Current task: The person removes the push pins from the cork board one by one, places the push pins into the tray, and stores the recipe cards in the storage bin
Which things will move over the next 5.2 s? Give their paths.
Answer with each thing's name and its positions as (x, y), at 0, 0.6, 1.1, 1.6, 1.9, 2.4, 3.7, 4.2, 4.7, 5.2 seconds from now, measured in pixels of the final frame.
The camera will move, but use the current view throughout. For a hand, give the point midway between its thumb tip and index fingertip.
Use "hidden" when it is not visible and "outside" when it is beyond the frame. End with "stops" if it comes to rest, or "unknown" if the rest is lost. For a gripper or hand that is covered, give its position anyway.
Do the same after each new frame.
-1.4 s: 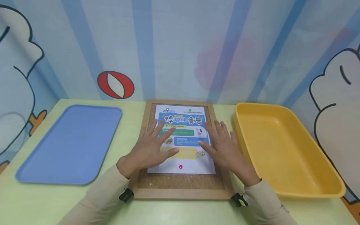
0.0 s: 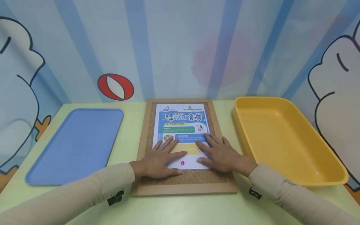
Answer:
pink push pin: (183, 162) (183, 162) (183, 164) (183, 163) (183, 163) (183, 163) (179, 158) (166, 150) (140, 141) (121, 135)
left hand: (184, 157) (184, 161) (184, 160) (184, 160) (184, 161) (185, 160) (181, 156) (169, 149) (146, 140) (127, 135)

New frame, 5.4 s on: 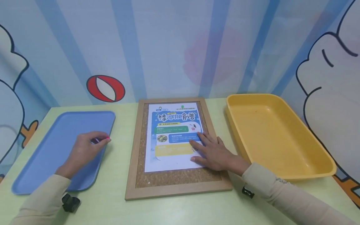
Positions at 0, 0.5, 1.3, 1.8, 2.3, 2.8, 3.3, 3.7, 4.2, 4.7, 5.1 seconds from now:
pink push pin: (108, 138) (96, 137) (86, 140) (84, 142) (86, 145) stops
left hand: (115, 137) (104, 136) (94, 139) (92, 141) (94, 143) (94, 142) (94, 142) (93, 141) (97, 134) (112, 127) (125, 121)

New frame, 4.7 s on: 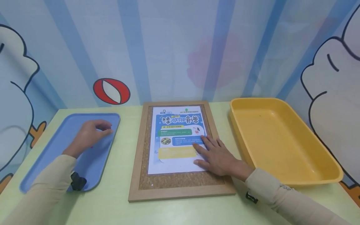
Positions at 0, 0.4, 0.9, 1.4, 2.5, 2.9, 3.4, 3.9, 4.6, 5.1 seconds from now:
left hand: (117, 128) (129, 123) (142, 119) (152, 115) (160, 112) (163, 112) stops

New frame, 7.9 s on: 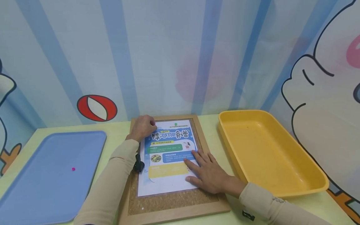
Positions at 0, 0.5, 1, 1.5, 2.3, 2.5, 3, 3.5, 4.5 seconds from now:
gray push pin: (155, 126) (154, 125) (157, 124) (153, 128) (123, 138) (114, 141) (94, 150) (76, 160) (68, 172)
left hand: (157, 126) (157, 126) (159, 126) (156, 128) (128, 137) (119, 141) (101, 149) (85, 158) (76, 167)

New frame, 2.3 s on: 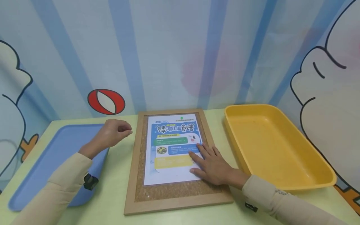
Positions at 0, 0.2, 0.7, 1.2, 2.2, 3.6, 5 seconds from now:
gray push pin: (131, 131) (122, 133) (104, 142) (88, 151) (80, 162) (79, 166) (79, 166)
left hand: (135, 131) (127, 134) (111, 142) (96, 150) (88, 158) (89, 148) (168, 112)

